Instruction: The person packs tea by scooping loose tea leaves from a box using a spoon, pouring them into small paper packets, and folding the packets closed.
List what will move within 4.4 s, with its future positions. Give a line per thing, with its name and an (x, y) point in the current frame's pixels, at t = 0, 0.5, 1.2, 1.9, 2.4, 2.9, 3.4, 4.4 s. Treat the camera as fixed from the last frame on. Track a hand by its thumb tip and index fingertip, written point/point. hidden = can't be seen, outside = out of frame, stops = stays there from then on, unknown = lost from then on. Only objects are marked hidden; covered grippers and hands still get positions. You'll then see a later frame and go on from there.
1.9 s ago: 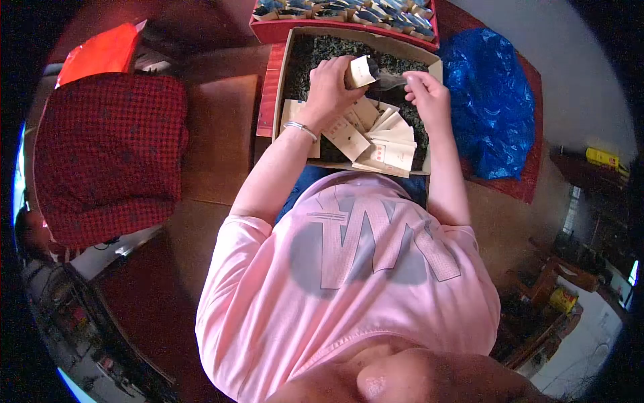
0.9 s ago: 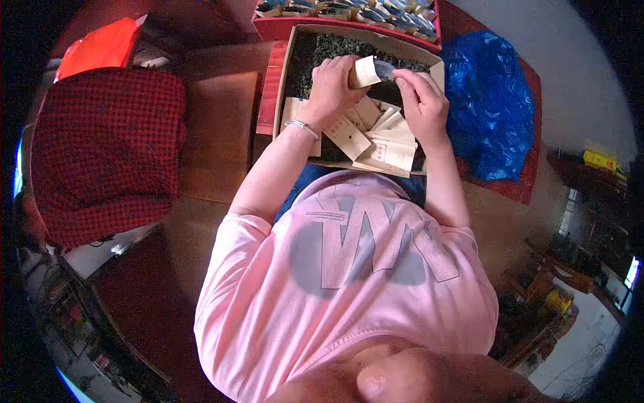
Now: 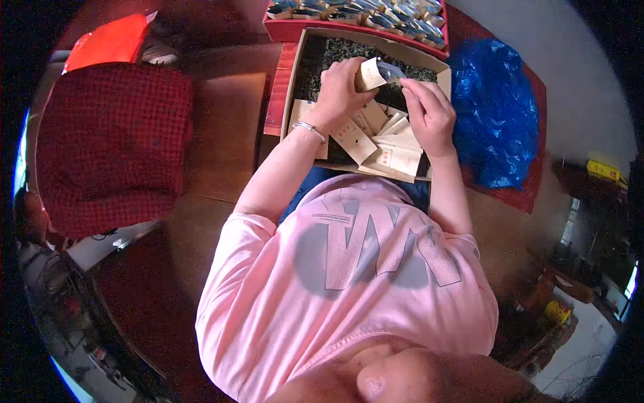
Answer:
clear plastic spoon: (393, 73) (386, 76) (409, 73) (406, 99) stops
tan paper tea packet: (370, 76) (369, 77) (365, 75) (336, 72) (384, 28) (395, 11) (394, 11) hidden
left hand: (374, 90)/(366, 64) (377, 91)/(370, 59) (370, 85)/(374, 53) (329, 69)/(322, 48) (383, 32)/(392, 28) (394, 10)/(404, 8) (394, 18)/(406, 3) (383, 59)/(399, 24)
right hand: (407, 90)/(405, 81) (399, 93)/(397, 83) (432, 89)/(429, 80) (423, 107)/(420, 99) (427, 108)/(423, 102) (426, 109)/(423, 103) (425, 107)/(422, 101) (423, 104)/(420, 97)

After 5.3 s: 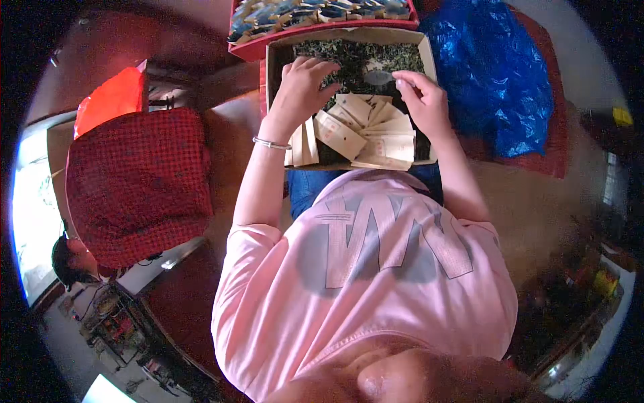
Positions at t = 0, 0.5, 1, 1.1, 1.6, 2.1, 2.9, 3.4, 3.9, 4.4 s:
clear plastic spoon: (383, 78) (383, 82) (404, 63) (405, 62) (395, 77) (350, 51) (377, 52) (353, 52) (367, 55) (375, 42)
tan paper tea packet: (355, 108) (356, 110) (345, 67) (345, 68) (354, 77) (328, 59) (332, 55) (336, 58) (325, 52) (326, 51)
left hand: (337, 88)/(336, 68) (348, 111)/(345, 92) (325, 73)/(321, 70) (323, 75)/(320, 72) (332, 78)/(328, 72) (337, 75)/(320, 43) (338, 71)/(318, 47) (342, 75)/(324, 49) (333, 70)/(313, 44) (329, 69)/(312, 44)
right hand: (399, 83)/(394, 74) (398, 86)/(394, 77) (428, 75)/(423, 65) (428, 74)/(423, 64) (410, 82)/(403, 73) (368, 49)/(360, 44) (392, 46)/(388, 46) (372, 59)/(365, 50) (375, 53)/(375, 46) (393, 36)/(387, 34)

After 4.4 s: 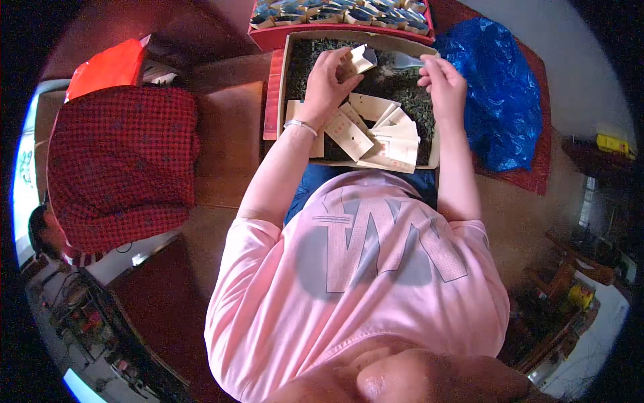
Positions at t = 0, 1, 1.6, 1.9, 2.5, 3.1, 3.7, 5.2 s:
clear plastic spoon: (408, 62) (391, 82) (389, 57) (403, 56) (385, 81) (400, 61) (391, 77) (386, 80)
right hand: (426, 61)/(419, 58) (396, 78)/(392, 79) (410, 72)/(407, 61) (413, 68)/(412, 58) (391, 82)/(387, 80) (423, 65)/(415, 58) (398, 80)/(398, 71) (394, 82)/(397, 81)

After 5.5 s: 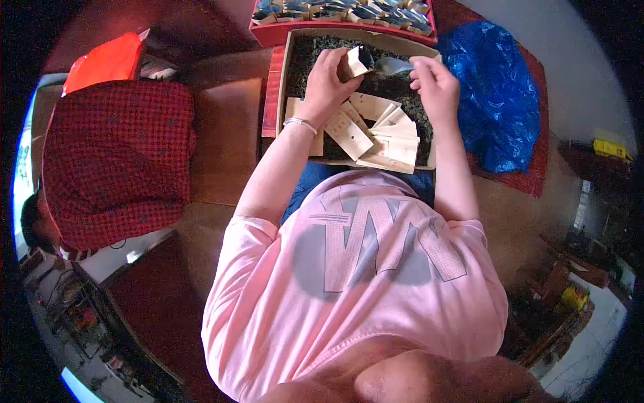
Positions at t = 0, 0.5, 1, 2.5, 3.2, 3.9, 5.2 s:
clear plastic spoon: (396, 65) (384, 63) (393, 78) (430, 117) (423, 107) (412, 93) (396, 91)
tan paper tea packet: (393, 149) (393, 149) (393, 149) (393, 149) (407, 162) (357, 74) (370, 87)
left hand: (361, 78)/(348, 52) (366, 80)/(355, 53) (365, 79)/(346, 43) (403, 69)/(412, 37) (404, 188)/(417, 167) (368, 67)/(376, 65) (364, 75)/(350, 62)
right hand: (413, 65)/(407, 61) (397, 76)/(394, 65) (403, 82)/(402, 76) (440, 124)/(438, 116) (433, 112)/(432, 104) (425, 98)/(423, 91) (404, 102)/(401, 93)

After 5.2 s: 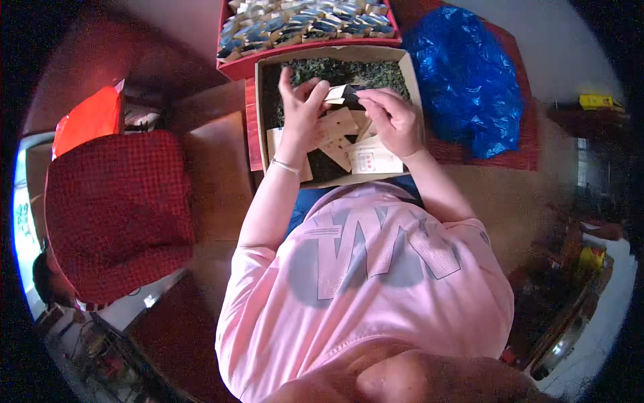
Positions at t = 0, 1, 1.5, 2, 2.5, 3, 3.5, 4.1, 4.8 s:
clear plastic spoon: (354, 93) (363, 80) (373, 73) (365, 74) (341, 75) (363, 69) (365, 78) (334, 81) (358, 88)
tan paper tea packet: (335, 96) (319, 86) (323, 88) (323, 90) (326, 89) (321, 85) stops
left hand: (324, 85)/(310, 76) (339, 97)/(311, 80) (340, 99)/(314, 82) (340, 104)/(315, 83) (338, 101)/(315, 77) stops
right hand: (365, 102)/(360, 93) (371, 75)/(370, 69) (392, 65)/(384, 65) (382, 67)/(373, 65) (357, 82)/(352, 72) (374, 68)/(371, 61) (383, 67)/(376, 67) (350, 94)/(343, 83) (368, 81)/(361, 83)

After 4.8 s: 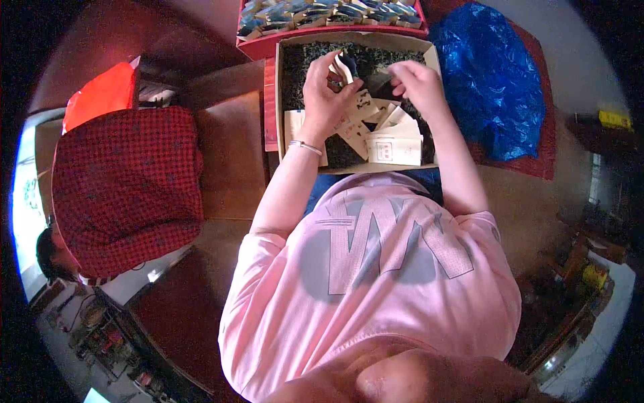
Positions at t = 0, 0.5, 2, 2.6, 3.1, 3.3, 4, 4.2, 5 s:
clear plastic spoon: (382, 76) (373, 57) (383, 75) (375, 52) (400, 84) (400, 90) (421, 92) (422, 91) (413, 91)
tan paper tea packet: (343, 70) (344, 71) (343, 71) (343, 71) (347, 83) (342, 79) (377, 22) (376, 22) hidden
left hand: (358, 84)/(341, 53) (360, 85)/(341, 53) (356, 83)/(338, 48) (357, 83)/(339, 48) (361, 89)/(347, 74) (353, 81)/(350, 74) (388, 22)/(382, 17) (387, 24)/(382, 17) (421, 64)/(414, 51)
right hand: (393, 69)/(385, 70) (398, 64)/(391, 55) (396, 69)/(389, 69) (394, 75)/(390, 62) (418, 93)/(413, 83) (417, 98)/(413, 90) (431, 103)/(428, 95) (432, 103)/(430, 96) (426, 105)/(423, 94)

